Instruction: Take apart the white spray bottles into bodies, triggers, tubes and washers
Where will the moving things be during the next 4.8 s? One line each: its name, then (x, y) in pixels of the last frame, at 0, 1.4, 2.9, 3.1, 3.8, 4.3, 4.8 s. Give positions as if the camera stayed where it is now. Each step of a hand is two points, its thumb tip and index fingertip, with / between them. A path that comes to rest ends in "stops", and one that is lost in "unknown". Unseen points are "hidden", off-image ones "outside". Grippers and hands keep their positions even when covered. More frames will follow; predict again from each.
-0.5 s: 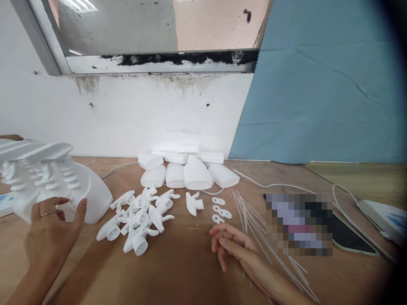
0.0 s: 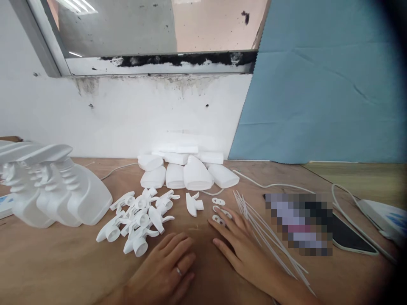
white spray trigger: (193, 203) (203, 228) (211, 238) (210, 240) (209, 239) (214, 240) (215, 241)
white washer: (216, 218) (216, 218) (208, 234) (209, 235) (209, 237) hidden hidden
left hand: (188, 265)/(196, 254) (205, 235)/(204, 221) (210, 245)/(210, 231) (211, 246)/(211, 236) (213, 251)/(212, 245) (211, 247)/(207, 242) (210, 247)/(207, 239)
right hand: (217, 239)/(208, 222) (232, 225)/(224, 214) (218, 246)/(208, 230) (218, 246)/(207, 235) (220, 248)/(208, 245) (231, 230)/(223, 214) (243, 217)/(234, 206)

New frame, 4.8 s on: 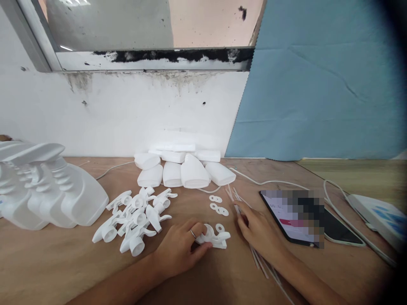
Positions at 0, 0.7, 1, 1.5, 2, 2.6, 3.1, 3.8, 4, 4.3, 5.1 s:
white spray trigger: (212, 238) (212, 238) (212, 239) (214, 239) (214, 239) (214, 239) (213, 239) (211, 236) (217, 223) (245, 204) (270, 184)
thin plastic dip tube: (245, 222) (280, 203) (231, 203) (285, 210) (282, 212) (285, 216) (265, 197) (232, 194) (192, 189) (203, 190) (237, 173)
white bottle body: (172, 147) (172, 147) (172, 147) (172, 147) (172, 147) (172, 147) (172, 147) (172, 147) (172, 147) (172, 147) (170, 121)
left hand: (208, 245)/(205, 237) (210, 247)/(212, 231) (210, 248)/(212, 233) (212, 249)/(216, 232) (213, 250)/(218, 232) (213, 249)/(215, 232) (213, 251)/(216, 232) (214, 243)/(213, 234) (218, 233)/(216, 225) (178, 165)/(176, 158) (172, 130)/(162, 119)
right hand: (240, 214)/(231, 204) (255, 207)/(247, 213) (229, 222)/(231, 231) (228, 227)/(222, 230) (225, 228)/(222, 235) (228, 230)/(223, 235) (219, 228)/(216, 230) (211, 232)/(209, 225) (215, 234)/(214, 220) (240, 207)/(240, 204) (278, 187)/(275, 189)

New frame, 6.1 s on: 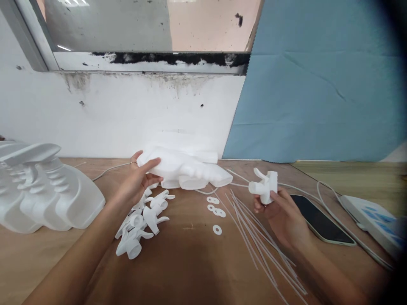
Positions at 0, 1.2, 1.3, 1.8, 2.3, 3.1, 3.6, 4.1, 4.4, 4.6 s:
white spray trigger: (265, 185) (222, 178) (226, 171) (196, 178) (195, 182) (192, 187) stops
white bottle body: (176, 167) (216, 255) (218, 252) (198, 261) stops
left hand: (162, 161)/(151, 152) (206, 199)/(208, 207) (209, 199)/(209, 193) (195, 190)/(190, 168) (189, 179)/(188, 174) (186, 185)/(181, 181) stops
right hand: (271, 193)/(270, 193) (232, 174)/(227, 180) (234, 165)/(231, 172) (208, 177)/(202, 182) (201, 181)/(196, 178) (195, 194)/(187, 204) (196, 192)/(189, 201) (192, 194)/(186, 205) stops

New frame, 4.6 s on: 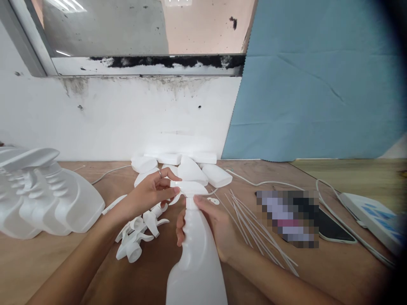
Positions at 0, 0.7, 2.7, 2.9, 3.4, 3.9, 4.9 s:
white spray trigger: (189, 189) (197, 190) (51, 159) (54, 160) stops
white washer: hidden hidden (218, 233) (218, 233) (218, 233) (220, 235) (205, 240)
white bottle body: (197, 265) (202, 265) (90, 202) stops
white spray trigger: (130, 248) (130, 248) (130, 248) (130, 248) (148, 268) (199, 286) (202, 245)
white spray trigger: (114, 204) (121, 202) (144, 205) stops
left hand: (182, 188)/(180, 185) (133, 220)/(132, 199) (103, 216)/(83, 207) (100, 211)/(75, 208) (140, 289)/(149, 258) (202, 301)/(208, 282) (206, 257)/(207, 238)
right hand: (194, 194)/(187, 209) (197, 195)/(196, 210) (222, 237)/(212, 237) (222, 237)/(213, 237) (221, 236)/(213, 237) (221, 234)/(212, 234) (216, 253)/(204, 239)

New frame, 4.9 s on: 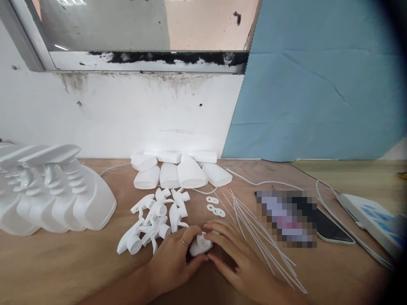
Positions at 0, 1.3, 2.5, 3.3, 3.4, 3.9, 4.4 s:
thin plastic dip tube: hidden (247, 227) (284, 214) (253, 203) (254, 205) (212, 193) (221, 193)
left hand: (205, 256)/(206, 238) (202, 253)/(202, 248) (203, 256)/(207, 235) (204, 255)/(209, 236) (204, 255)/(209, 235) (204, 255)/(210, 242) (203, 255)/(211, 239)
right hand: (215, 252)/(204, 239) (234, 224)/(225, 210) (260, 216)/(252, 214) (216, 232)/(210, 236) (215, 232)/(209, 237) (207, 234)/(208, 245) (206, 238)/(206, 246)

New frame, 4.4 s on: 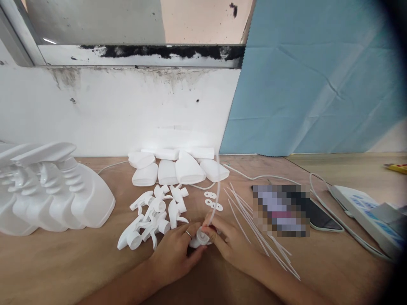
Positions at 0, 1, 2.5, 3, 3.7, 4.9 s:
white spray trigger: (202, 237) (244, 191) (287, 182) (256, 183) (200, 194) (196, 198)
thin plastic dip tube: (218, 188) (227, 193) (247, 172) hidden hidden hidden
white bottle body: (141, 158) hidden (168, 203) (224, 244) (205, 263) (205, 267)
right hand: (204, 231)/(204, 239) (246, 192)/(243, 192) (294, 181)/(291, 170) (263, 186)/(254, 182) (200, 198)/(191, 206) (201, 200)/(191, 214)

